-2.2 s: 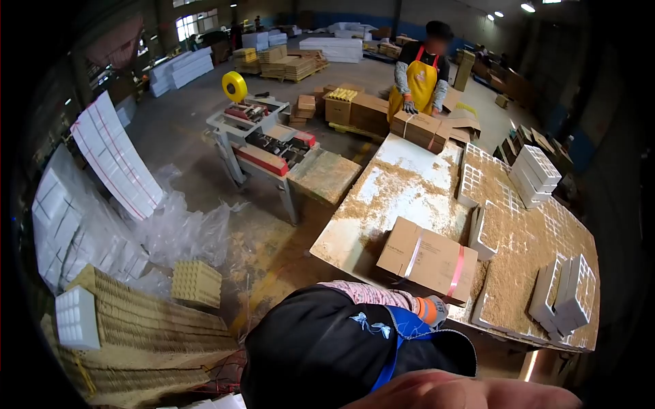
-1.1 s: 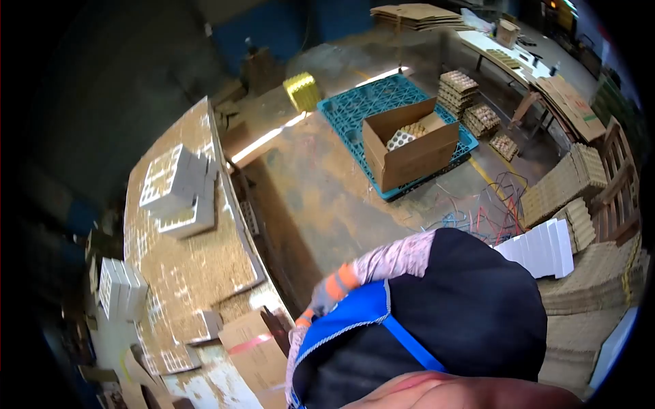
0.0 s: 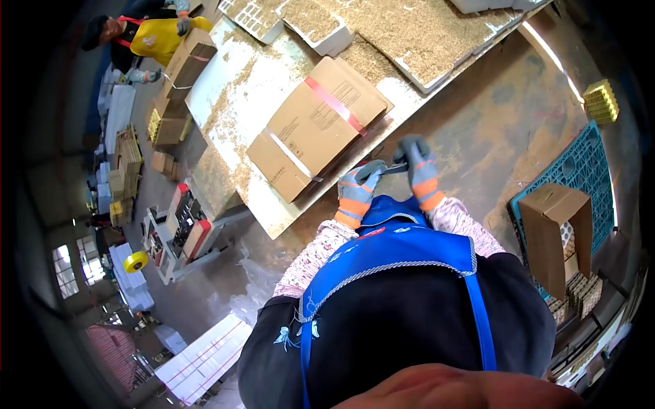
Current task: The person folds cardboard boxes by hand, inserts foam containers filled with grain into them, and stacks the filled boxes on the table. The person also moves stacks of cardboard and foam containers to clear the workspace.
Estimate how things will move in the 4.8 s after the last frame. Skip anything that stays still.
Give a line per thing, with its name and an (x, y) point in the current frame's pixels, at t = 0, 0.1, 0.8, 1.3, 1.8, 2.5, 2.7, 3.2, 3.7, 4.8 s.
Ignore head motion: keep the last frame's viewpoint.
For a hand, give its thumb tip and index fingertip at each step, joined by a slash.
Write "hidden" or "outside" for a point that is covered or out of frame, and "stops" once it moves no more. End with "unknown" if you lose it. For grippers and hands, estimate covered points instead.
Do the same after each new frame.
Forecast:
red plastic strap: (336, 104) (336, 104) (336, 104) (336, 104) (336, 104) (364, 180) (337, 228) (312, 331) hidden hidden
white plastic strap: (291, 154) (291, 154) (291, 154) (291, 154) (291, 154) (274, 143) hidden hidden hidden hidden
small utility knife: (394, 169) (398, 170) hidden hidden hidden hidden hidden (336, 305) (288, 328) hidden
left hand: (382, 175)/(380, 169) (376, 185)/(372, 175) (331, 142)/(323, 119) (331, 142)/(322, 119) (310, 156)/(300, 143) (353, 202)/(356, 199) (371, 254)/(371, 244) (308, 321)/(305, 321) (293, 323)/(291, 317) (300, 205)/(275, 203)
right hand: (407, 142)/(403, 142) (408, 133)/(403, 134) (322, 191)/(324, 190) (309, 215)/(311, 212) (364, 172)/(365, 172) (393, 207)/(392, 206) (366, 265)/(365, 259) (320, 282)/(318, 283) (284, 340)/(276, 326) (415, 180)/(410, 169)

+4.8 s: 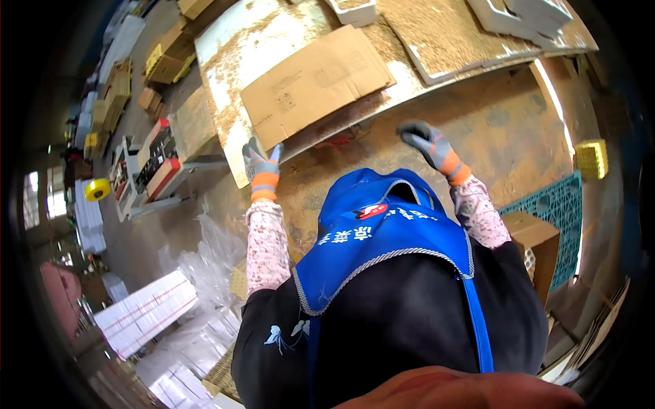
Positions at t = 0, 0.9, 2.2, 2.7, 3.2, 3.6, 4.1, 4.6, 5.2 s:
printed brown cardboard box: (317, 86) (293, 55) (295, 49) (287, 58) (308, 69) (310, 88) (272, 98) (244, 81) (272, 59)
white foam tray filled with grain: (353, 8) (353, 8) (353, 8) (353, 8) (353, 8) (353, 8) (353, 8) outside outside
left hand: (282, 147)/(256, 139) (231, 88)/(235, 85) (263, 53)/(241, 37) (216, 91)/(232, 81) (272, 95)/(259, 78) (280, 77)/(272, 74) (241, 100)/(245, 95) (215, 100)/(232, 89) (242, 67)/(261, 64)
right hand: (405, 141)/(401, 132) (345, 3)/(356, 7) (319, 1)/(303, 8) (345, 28)/(311, 15) (326, 21)/(318, 17) (292, 18)/(300, 25) outside (373, 3)/(374, 5) (361, 1)/outside

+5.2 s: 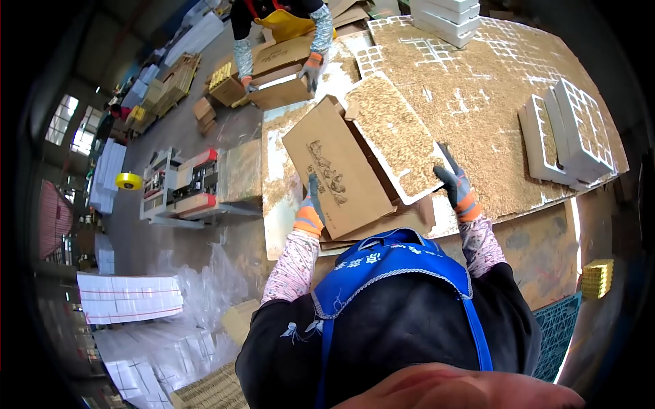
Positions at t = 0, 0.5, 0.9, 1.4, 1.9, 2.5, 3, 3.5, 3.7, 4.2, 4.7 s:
printed brown cardboard box: (338, 169) (346, 172) (344, 172) (333, 181) (329, 168) (316, 153) (298, 144) (291, 138) (295, 145) (302, 157) (297, 154)
white foam tray filled with grain: (394, 136) (389, 158) (386, 154) (360, 151) (335, 160) (316, 139) (291, 139) (280, 132) (285, 141) (291, 151) (285, 146)
left hand: (310, 179)/(327, 176) (320, 178)/(333, 175) (319, 178)/(338, 174) (312, 187)/(337, 175) (309, 186)/(339, 171) (302, 174)/(322, 160) (325, 157)/(324, 148) (248, 140)/(253, 137) (269, 147)/(270, 138) (269, 164)/(275, 164) (266, 161)/(272, 160)
right hand: (438, 169)/(436, 145) (429, 179)/(426, 155) (423, 170)/(421, 146) (391, 230)/(389, 183) (377, 233)/(368, 195) (362, 196)/(360, 172) (313, 136)/(318, 130) (334, 121)/(340, 126) (328, 145)/(335, 138) (327, 150)/(326, 139) (321, 139)/(324, 132)

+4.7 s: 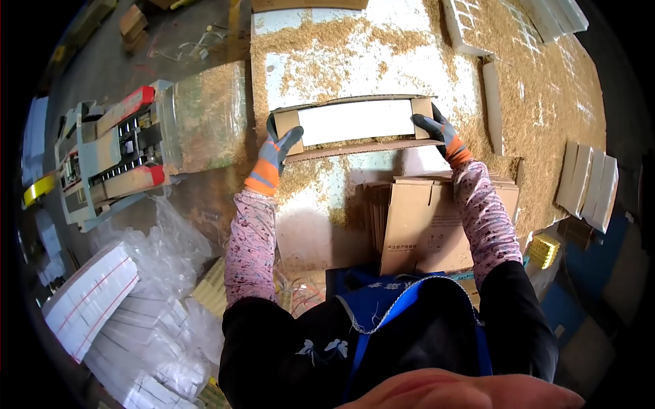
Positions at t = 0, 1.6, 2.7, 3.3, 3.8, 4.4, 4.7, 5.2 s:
printed brown cardboard box: (355, 127) (370, 96) (306, 100) stops
printed brown cardboard box: (435, 227) (435, 227) (434, 203) (479, 225) (482, 238) (468, 241) (472, 242) (474, 237)
white foam tray filled with grain: (355, 121) (397, 93) (301, 90) stops
left hand: (283, 128)/(288, 121) (363, 134)/(362, 117) (387, 266)/(362, 249) (454, 325)/(441, 318) (479, 304)/(451, 301) (475, 311)/(484, 292) (487, 284)/(505, 264) (478, 301)/(514, 269)
right hand: (421, 122)/(418, 104) (439, 116)/(427, 108) (512, 229)/(523, 215) (545, 258)/(547, 251) (557, 271)/(574, 249) (538, 291)/(535, 277) (528, 306)/(531, 294) (521, 295)/(530, 288)

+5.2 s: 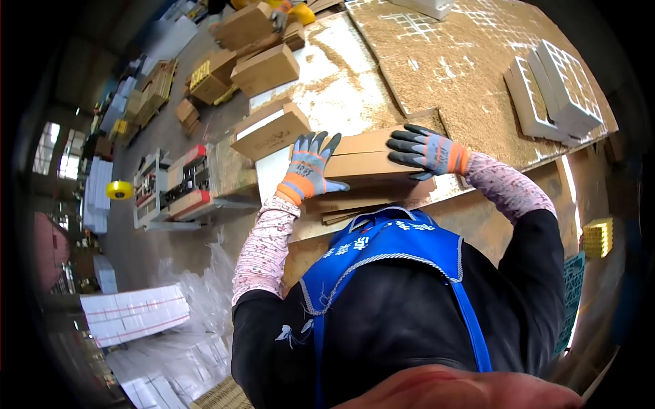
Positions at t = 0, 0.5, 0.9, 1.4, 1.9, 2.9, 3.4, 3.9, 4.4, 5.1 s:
printed brown cardboard box: (368, 164) (373, 159) (370, 157) (369, 159) (366, 160) (326, 110) (342, 116) (357, 118) (354, 127) (334, 118)
white foam tray filled with grain: (461, 135) (461, 135) (473, 141) (454, 149) (453, 148) (467, 150) (423, 117) (396, 94) (375, 112) (339, 110)
left hand: (346, 184)/(337, 135) (353, 183)/(353, 142) (352, 179)/(350, 139) (352, 182)/(347, 141) (351, 183)/(346, 140) (293, 131)/(280, 113) (309, 126)/(325, 124) (334, 134)/(353, 132) (325, 148)/(354, 140) (317, 155)/(336, 138)
right hand: (416, 179)/(394, 154) (479, 165)/(494, 176) (492, 162)/(492, 166) (457, 185)/(460, 177) (455, 182)/(463, 164) (471, 192)/(478, 178) (461, 164)/(457, 140) (410, 144)/(417, 120) (384, 175)/(387, 140) (413, 162)/(389, 152)

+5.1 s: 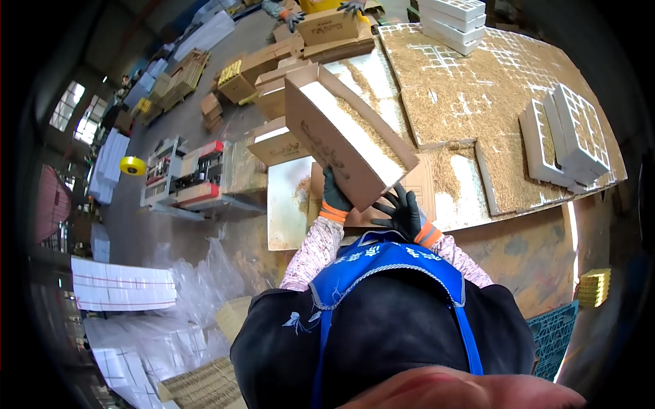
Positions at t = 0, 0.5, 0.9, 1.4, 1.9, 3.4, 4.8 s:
printed brown cardboard box: (348, 138) (371, 166) (384, 173) (391, 172) (368, 108) (288, 138) (293, 135)
printed brown cardboard box: (374, 202) (374, 202) (374, 202) (374, 202) (374, 202) (374, 202) (376, 159)
white foam tray filled with grain: (353, 131) (367, 159) (380, 167) (391, 167) (387, 100) (285, 136) hidden
left hand: (326, 170)/(347, 157) (378, 195)/(388, 186) (364, 201)/(370, 207) (342, 169)/(349, 168) (283, 143)/(273, 132) (259, 135)/(258, 131) (312, 181)/(308, 175)
right hand: (414, 189)/(393, 177) (430, 177)/(416, 174) (444, 165)/(436, 163) (442, 184)/(443, 168) (433, 121)/(417, 117) (315, 136)/(314, 127) (441, 166)/(447, 160)

